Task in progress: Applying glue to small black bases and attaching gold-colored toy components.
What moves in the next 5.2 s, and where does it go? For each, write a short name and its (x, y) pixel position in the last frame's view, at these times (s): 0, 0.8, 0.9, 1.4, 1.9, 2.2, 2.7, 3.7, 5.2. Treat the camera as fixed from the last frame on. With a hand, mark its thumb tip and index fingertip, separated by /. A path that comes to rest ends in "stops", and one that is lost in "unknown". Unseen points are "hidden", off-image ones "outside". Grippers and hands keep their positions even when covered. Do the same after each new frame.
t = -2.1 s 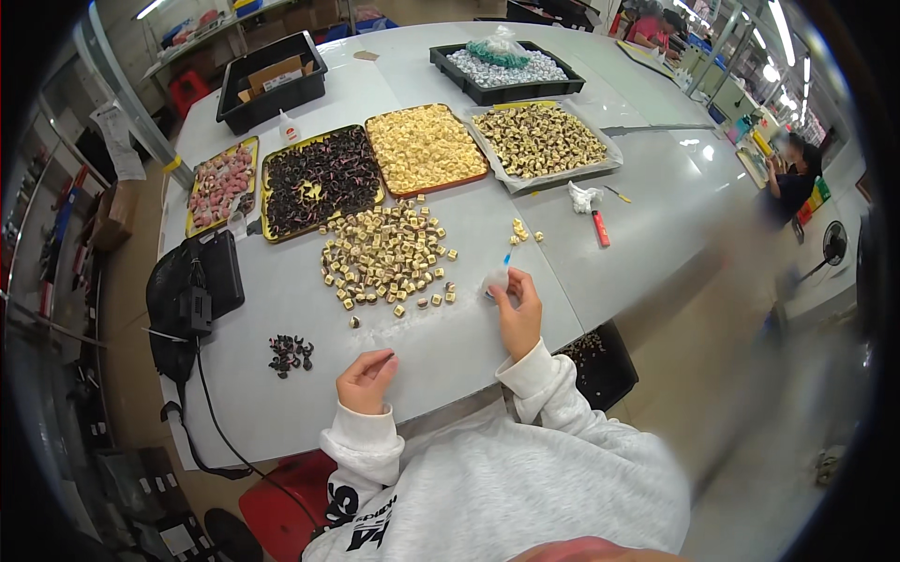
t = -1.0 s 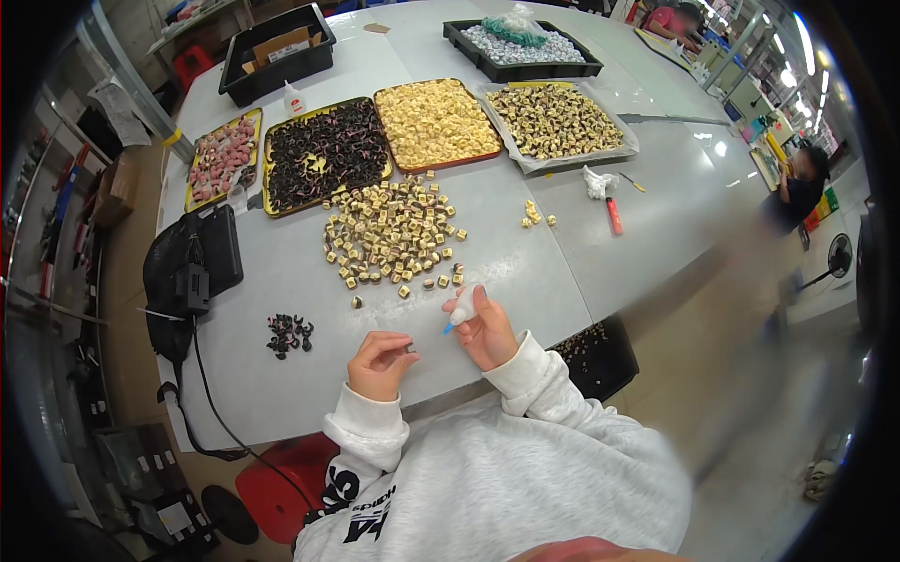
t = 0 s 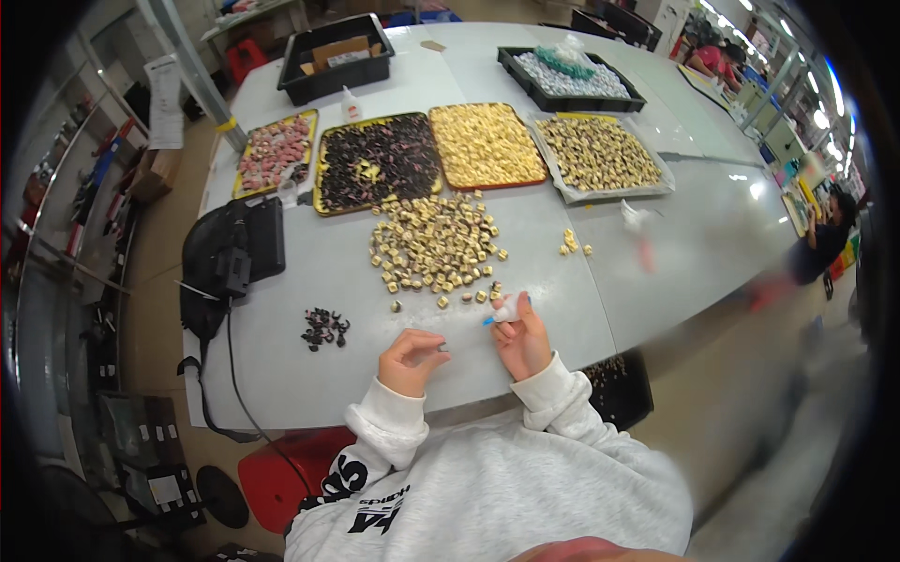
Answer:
white glue bottle with blue nozzle: (508, 309) (519, 282) (517, 286) (517, 286) (514, 291) (513, 292) (515, 292) (518, 289) (551, 293)
small black base: (443, 347) (453, 315) (450, 317) (450, 321) (455, 322) (456, 324) (456, 324) (456, 322) (463, 281)
left hand: (447, 359)/(441, 343) (457, 328)/(452, 312) (457, 329)/(451, 312) (456, 331)/(449, 313) (460, 335)/(455, 315) (463, 336)/(457, 316) (461, 337)/(456, 317) (461, 336)/(457, 315) (478, 295)/(455, 274)
right hand: (532, 293)/(509, 301) (542, 269)/(520, 270) (541, 271)/(520, 273) (537, 274)/(516, 278) (530, 279)/(512, 284) (527, 281)/(511, 287) (528, 280)/(513, 288) (529, 280)/(516, 285) (565, 307)/(555, 276)

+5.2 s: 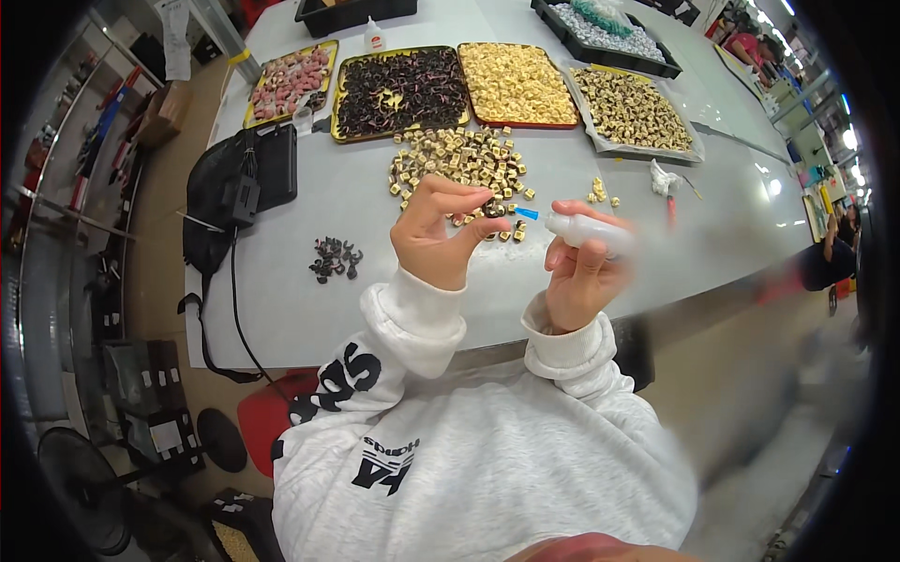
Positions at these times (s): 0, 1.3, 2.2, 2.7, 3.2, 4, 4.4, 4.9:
small black base: (494, 209) (453, 221) (447, 218) (444, 218) (453, 223) (462, 234) (466, 240) (474, 242)
small gold toy component: (615, 201) (615, 201) (607, 204) (576, 214) (523, 231) (473, 234) (475, 239) (480, 241)
left hand: (508, 227)/(485, 200) (456, 232)/(447, 215) (452, 229)/(441, 211) (452, 227)/(442, 212) (459, 237)/(447, 215) (469, 250)/(461, 225) (475, 256)/(472, 230) (475, 254)/(482, 228)
right hand: (605, 246)/(593, 213) (567, 237)/(585, 222) (608, 215)/(612, 202) (657, 222)/(665, 216) (526, 233)/(529, 222) (481, 237)/(479, 225) (482, 241)/(474, 229) (484, 243)/(489, 217)

